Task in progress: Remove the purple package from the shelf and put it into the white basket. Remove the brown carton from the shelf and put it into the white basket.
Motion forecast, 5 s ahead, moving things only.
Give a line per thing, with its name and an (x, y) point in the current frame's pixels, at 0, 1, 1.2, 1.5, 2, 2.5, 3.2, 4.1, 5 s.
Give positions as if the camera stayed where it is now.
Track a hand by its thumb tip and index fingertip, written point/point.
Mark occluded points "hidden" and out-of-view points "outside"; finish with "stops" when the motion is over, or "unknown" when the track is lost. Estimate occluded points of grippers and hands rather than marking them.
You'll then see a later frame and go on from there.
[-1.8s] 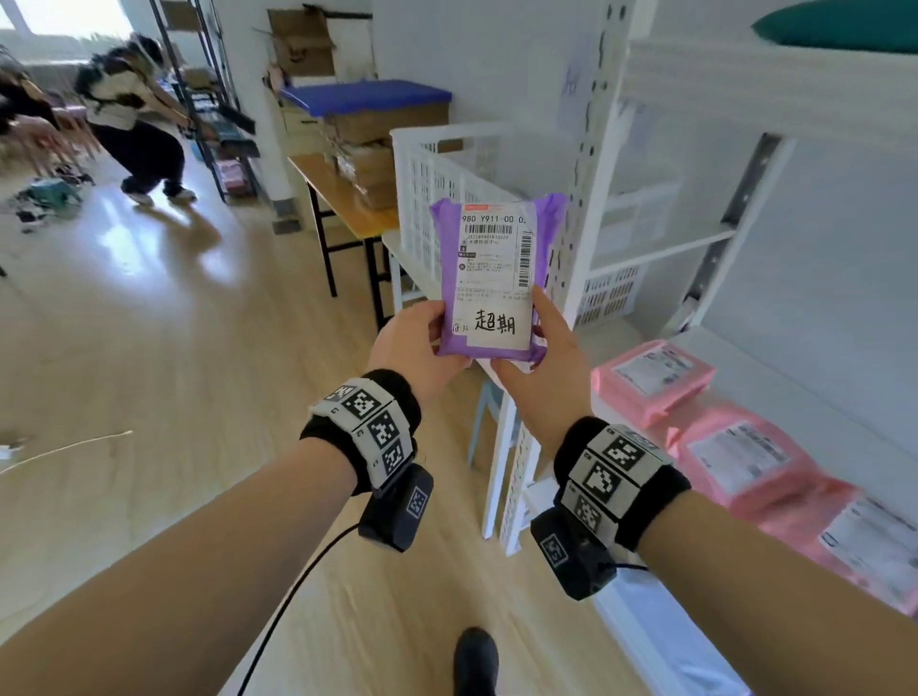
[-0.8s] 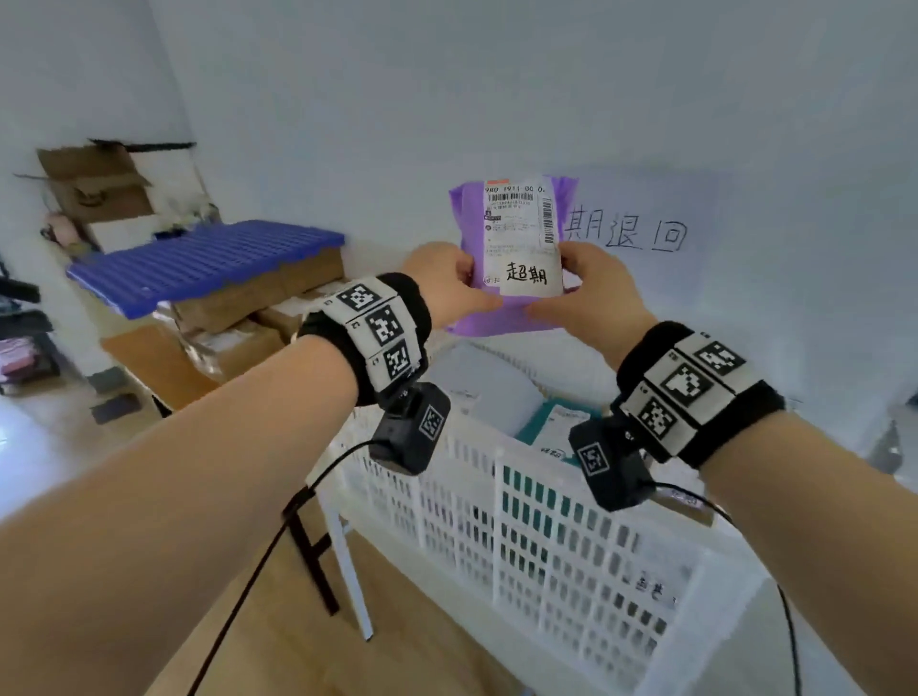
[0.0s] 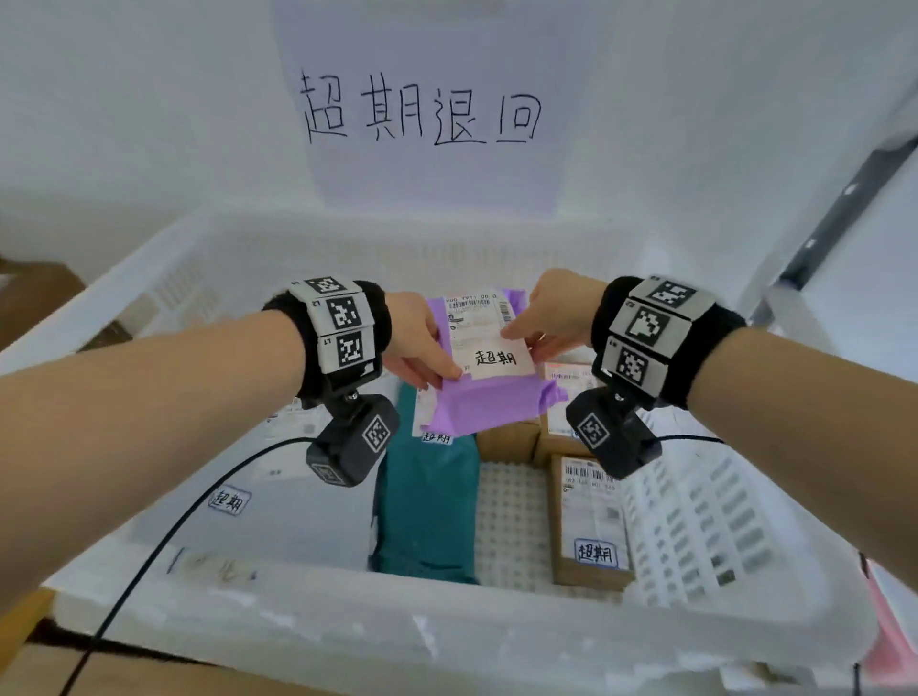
purple package with handwritten label: (488, 359) (505, 490) (502, 491) (499, 492) (511, 500) (513, 504) (492, 496) (492, 496) hidden
left hand: (457, 373)/(447, 363) (487, 499)/(487, 505) (487, 513)/(483, 514) (485, 498)/(483, 499) (502, 539)/(514, 457) (499, 542)/(514, 457) (502, 392)/(502, 384) (694, 238)/(687, 245) unknown
right hand: (505, 334)/(519, 335) (523, 491)/(539, 489) (516, 495)/(527, 494) (522, 494)/(530, 488) (523, 521)/(560, 487) (534, 519)/(547, 502) (529, 385)/(541, 391) (755, 309)/(735, 292) unknown

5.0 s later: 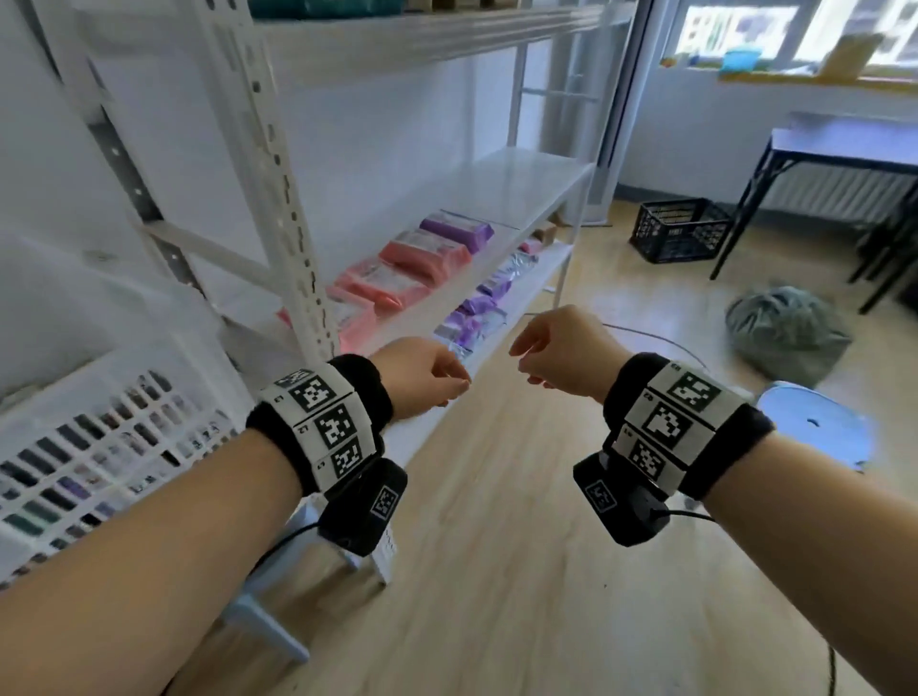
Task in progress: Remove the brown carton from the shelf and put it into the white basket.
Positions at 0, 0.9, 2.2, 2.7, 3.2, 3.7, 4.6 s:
left hand: (466, 379)/(469, 382) (624, 351)/(616, 356) (623, 194)/(618, 200) (598, 182)/(596, 188) (594, 185)/(589, 191) (575, 216)/(566, 219) (540, 236)/(533, 227)
right hand: (527, 354)/(508, 356) (655, 354)/(639, 354) (639, 194)/(631, 198) (613, 185)/(607, 188) (604, 187)/(597, 191) (578, 210)/(567, 209) (545, 235)/(536, 226)

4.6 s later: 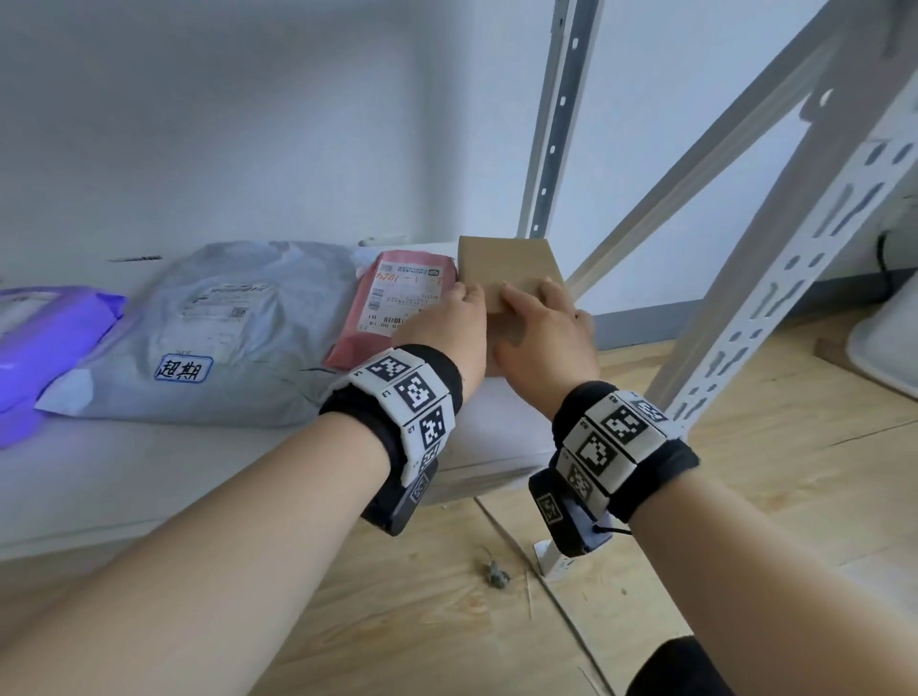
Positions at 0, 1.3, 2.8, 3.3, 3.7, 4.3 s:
brown carton: (509, 287) (520, 332) (522, 301) (539, 264) (561, 220) hidden
left hand: (459, 327)/(473, 278) (487, 313)/(454, 298) (473, 349)/(476, 343) (476, 334)/(478, 315) (491, 295)/(476, 285) unknown
right hand: (505, 337)/(502, 282) (579, 312)/(604, 284) (518, 356)/(550, 321) (545, 339)/(582, 296) (620, 303)/(643, 259) unknown

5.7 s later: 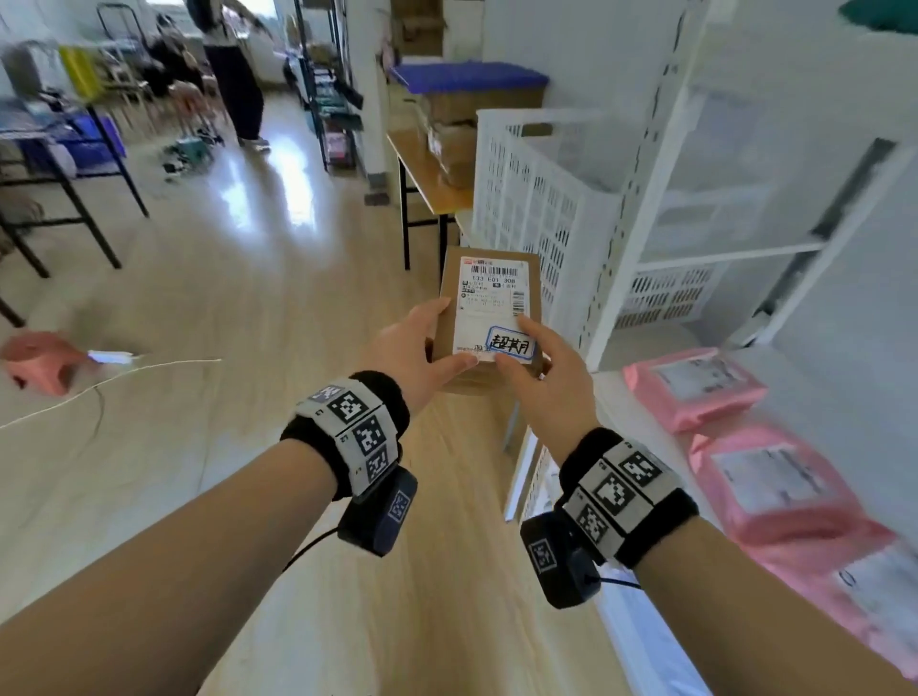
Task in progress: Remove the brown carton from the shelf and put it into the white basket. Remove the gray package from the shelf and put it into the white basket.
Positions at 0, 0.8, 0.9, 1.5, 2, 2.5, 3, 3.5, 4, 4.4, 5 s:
brown carton: (489, 311) (504, 79) (519, 61) (618, 84) (654, 177) (669, 223) (671, 224) (670, 220) (649, 212) (649, 212) hidden
left hand: (474, 353)/(448, 296) (496, 103)/(492, 74) (512, 80)/(508, 54) (617, 90)/(620, 81) (643, 185)/(656, 190) (648, 233)/(660, 234) (649, 234)/(670, 232) (649, 231)/(671, 229) (654, 164)/(665, 169) (642, 91)/(655, 90) (531, 135)/(545, 139)
right hand: (499, 355)/(519, 316) (521, 96)/(534, 82) (539, 74)/(551, 61) (630, 88)/(650, 82) (657, 184)/(665, 193) (668, 229)/(676, 240) (663, 234)/(671, 242) (661, 229)/(667, 239) (667, 176)/(671, 186) (656, 107)/(666, 112) (530, 136)/(545, 141)

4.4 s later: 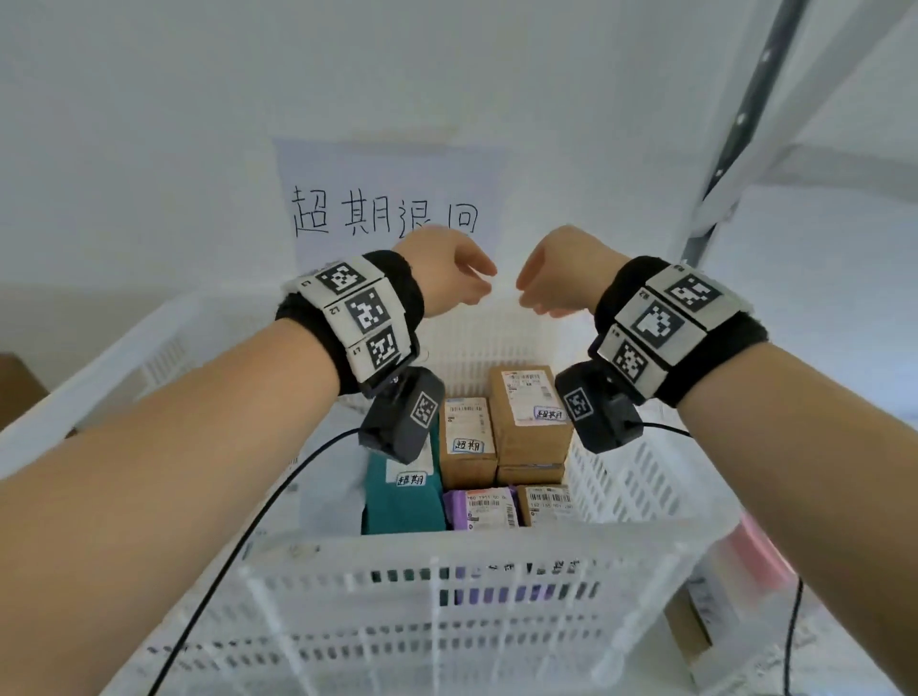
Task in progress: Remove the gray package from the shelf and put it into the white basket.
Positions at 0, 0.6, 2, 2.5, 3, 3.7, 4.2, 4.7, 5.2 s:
left hand: (488, 285)/(497, 273) (690, 603)/(695, 565) outside outside outside outside outside outside outside
right hand: (521, 297)/(523, 295) (782, 635)/(749, 581) outside outside outside outside outside outside outside

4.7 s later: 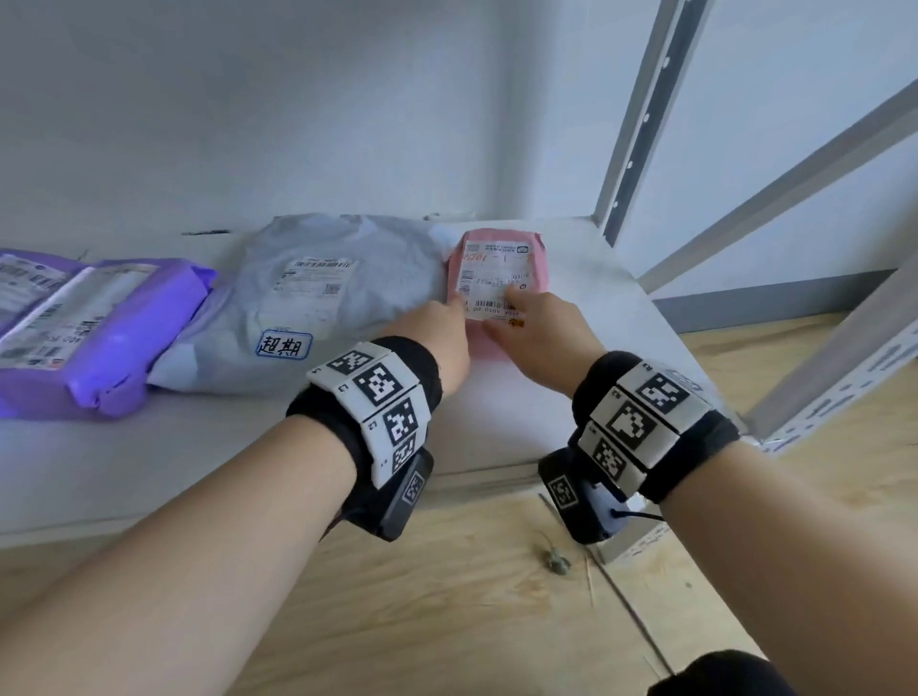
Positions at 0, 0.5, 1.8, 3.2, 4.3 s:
small pink package: (496, 284) (494, 305) (569, 357) (602, 316) (602, 316)
gray package: (316, 299) (316, 299) (316, 299) (316, 299) (362, 331)
left hand: (458, 337)/(460, 307) (464, 347)/(464, 342) (567, 389)/(547, 343) (369, 333)/(380, 309) (319, 392)/(253, 336)
right hand: (488, 317)/(499, 316) (503, 321)/(516, 320) (598, 377)/(609, 336) (392, 400)/(403, 337) (421, 405)/(461, 321)

